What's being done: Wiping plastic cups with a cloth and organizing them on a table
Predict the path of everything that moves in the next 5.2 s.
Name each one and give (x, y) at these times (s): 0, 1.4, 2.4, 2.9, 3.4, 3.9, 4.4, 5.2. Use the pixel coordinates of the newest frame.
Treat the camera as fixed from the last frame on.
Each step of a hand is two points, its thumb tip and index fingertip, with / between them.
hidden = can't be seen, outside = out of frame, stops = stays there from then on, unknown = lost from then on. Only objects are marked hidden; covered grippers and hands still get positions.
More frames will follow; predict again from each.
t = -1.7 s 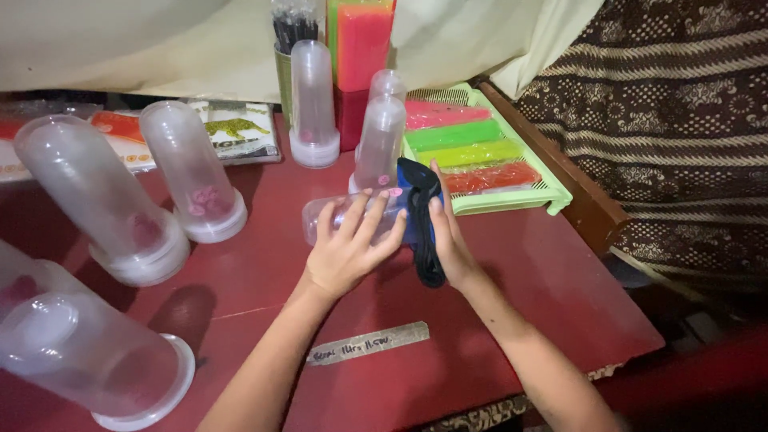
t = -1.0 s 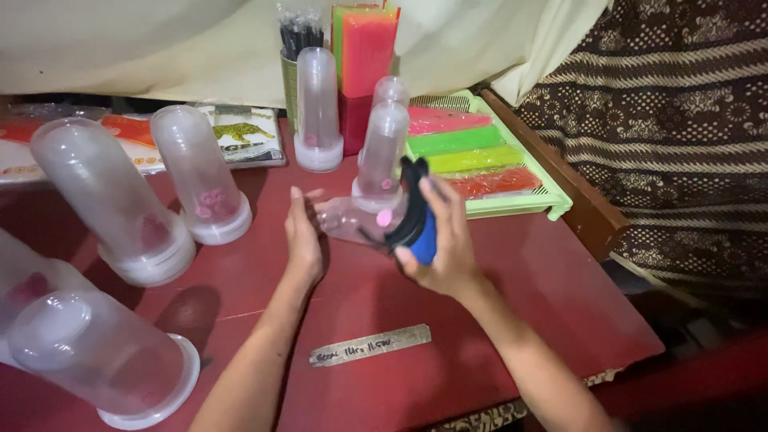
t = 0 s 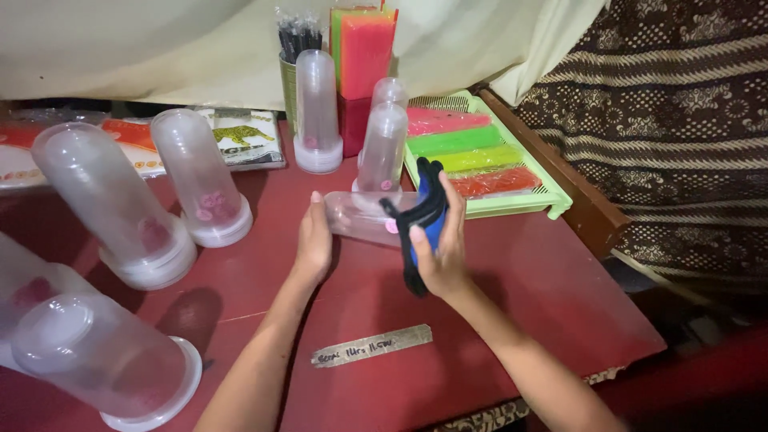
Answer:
clear plastic cup with pink sticker: (370, 217) (368, 221) (397, 218) (434, 199) (455, 188) (442, 191) (417, 205) (400, 205)
blue cloth with black trim: (425, 221) (418, 223) (459, 206) (474, 207) (492, 198) (458, 205) (433, 211) (424, 212)
left hand: (314, 194)/(341, 205) (309, 198)/(327, 203) (344, 209)/(365, 240) (379, 215)/(419, 236) (414, 232)/(413, 216) (434, 261)/(417, 194) (403, 225)/(391, 177) (317, 217)/(369, 250)
right hand: (417, 229)/(446, 175) (405, 257)/(434, 186) (459, 228)/(502, 170) (490, 219)/(474, 187) (499, 211)/(481, 181) (426, 205)/(453, 179) (400, 227)/(441, 177) (399, 226)/(437, 182)

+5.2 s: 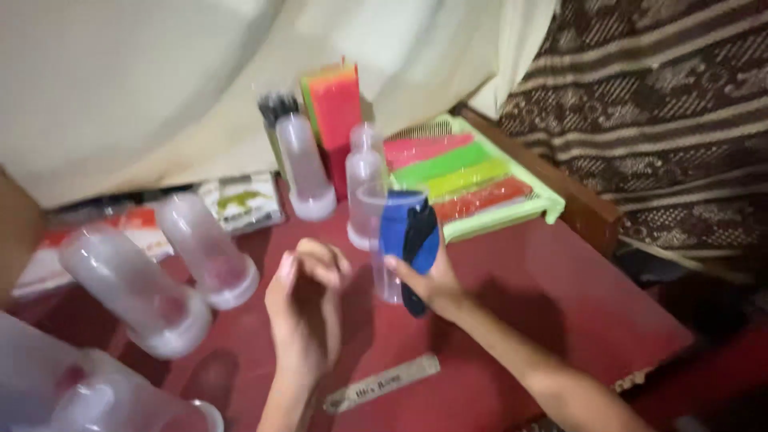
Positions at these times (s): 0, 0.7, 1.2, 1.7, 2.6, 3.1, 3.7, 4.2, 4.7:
clear plastic cup with pink sticker: (389, 240) (379, 248) (343, 251) (363, 254) (368, 265) (357, 251) (340, 251) (354, 244) (359, 248)
blue cloth with black trim: (413, 242) (409, 251) (382, 277) (393, 273) (398, 279) (386, 273) (361, 296) (351, 312) (357, 314)
left hand: (286, 274)/(343, 294) (376, 266)/(372, 253) (386, 278)/(358, 259) (364, 267)/(351, 247) (394, 279)/(357, 255) (346, 255)/(353, 232) (382, 294)/(336, 248) (373, 281)/(347, 251) (367, 263)/(359, 252)
right hand: (391, 260)/(420, 212) (389, 274)/(407, 225) (400, 278)/(390, 225) (397, 261)/(403, 221) (404, 258)/(397, 222) (389, 265)/(403, 216) (365, 313)/(357, 262) (360, 354)/(345, 309) (376, 361)/(346, 295)

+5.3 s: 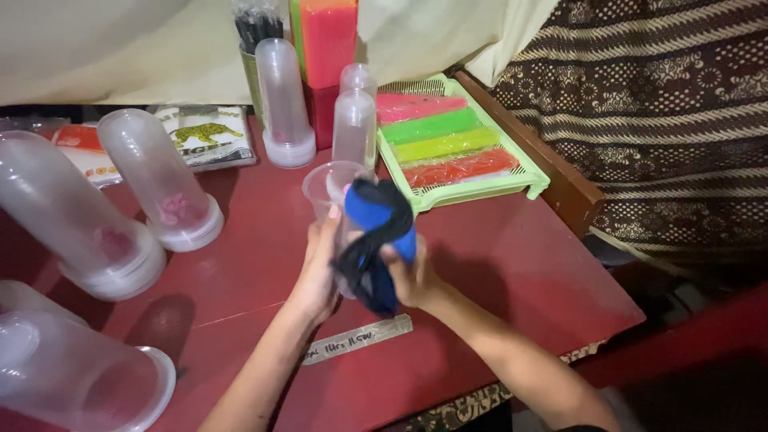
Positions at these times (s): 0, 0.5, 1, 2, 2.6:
clear plastic cup with pink sticker: (337, 206) (330, 200) (329, 196) (355, 218) (326, 203)
blue cloth with black trim: (376, 242) (334, 278) (353, 271) (389, 223) (361, 250)
left hand: (337, 205)/(338, 212) (339, 210)/(337, 206) (334, 205)/(327, 201) (351, 233)/(325, 189) (310, 208)/(284, 182)
right hand: (367, 280)/(365, 217) (341, 332)/(327, 253) (364, 320)/(337, 247) (382, 242)/(384, 216) (352, 262)/(367, 271)

